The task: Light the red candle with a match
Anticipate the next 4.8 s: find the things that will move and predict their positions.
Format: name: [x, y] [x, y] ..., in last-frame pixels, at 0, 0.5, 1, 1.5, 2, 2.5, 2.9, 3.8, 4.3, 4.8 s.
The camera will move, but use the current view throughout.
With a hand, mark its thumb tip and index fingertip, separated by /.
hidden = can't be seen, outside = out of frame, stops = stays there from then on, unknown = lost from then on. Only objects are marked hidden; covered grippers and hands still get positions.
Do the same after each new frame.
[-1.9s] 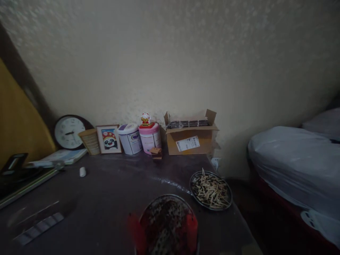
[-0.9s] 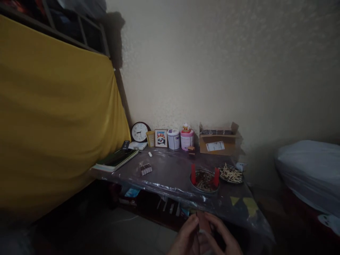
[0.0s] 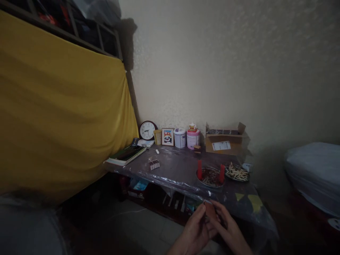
small brown matchbox: [210, 211] [216, 224] [213, 227] [214, 237] [214, 238] [214, 233] [215, 226] [210, 221] [206, 213] [213, 217]
left hand: [203, 206]/[211, 207] [208, 213]/[220, 216] [210, 216]/[221, 222] [214, 223]/[225, 233] [217, 232]/[225, 234] [217, 239]/[224, 234] [211, 229]/[214, 216] [212, 219]/[209, 208] [209, 214]/[205, 207] [211, 215]/[210, 212]
right hand: [211, 216]/[209, 203] [220, 214]/[217, 218] [219, 219]/[218, 222] [218, 231]/[217, 235] [219, 231]/[220, 238] [218, 231]/[220, 239] [221, 225]/[222, 229] [218, 217]/[217, 219] [212, 223]/[212, 226] [219, 218]/[218, 219]

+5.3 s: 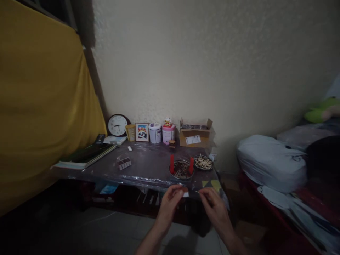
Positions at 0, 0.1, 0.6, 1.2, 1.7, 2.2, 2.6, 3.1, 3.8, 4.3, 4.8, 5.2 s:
small brown matchbox: [183, 192] [188, 187] [187, 192] [184, 191] [184, 191] [177, 184] [175, 192] [174, 191] [175, 191] stops
wooden matchstick: [197, 192] [198, 187] [192, 190] [195, 189] [194, 190] [206, 185] [206, 182] [202, 176] [198, 163] [195, 159] stops
left hand: [181, 192]/[182, 187] [185, 188]/[186, 184] [186, 193]/[185, 188] [184, 192]/[183, 190] [183, 192]/[183, 190] [177, 185]/[176, 182] [176, 192]/[173, 189] [173, 191]/[172, 188] [174, 191]/[172, 189] stops
right hand: [201, 193]/[199, 194] [203, 191]/[199, 190] [196, 191]/[195, 192] [199, 194]/[196, 191] [198, 194]/[193, 193] [210, 186]/[208, 187] [210, 185]/[209, 187] [207, 177]/[205, 178] [202, 165]/[203, 164] [200, 160]/[200, 160] stops

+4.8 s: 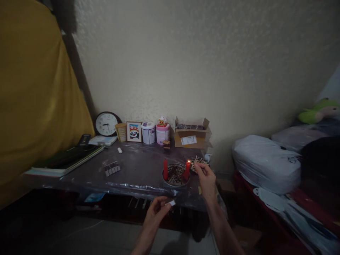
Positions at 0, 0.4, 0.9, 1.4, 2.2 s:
wooden matchstick: [192, 163] [192, 163] [192, 162] [201, 161] [210, 172]
right hand: [196, 165]/[196, 165] [196, 165]/[196, 165] [197, 164]/[196, 165] [207, 162]/[205, 164] [214, 173]/[213, 174]

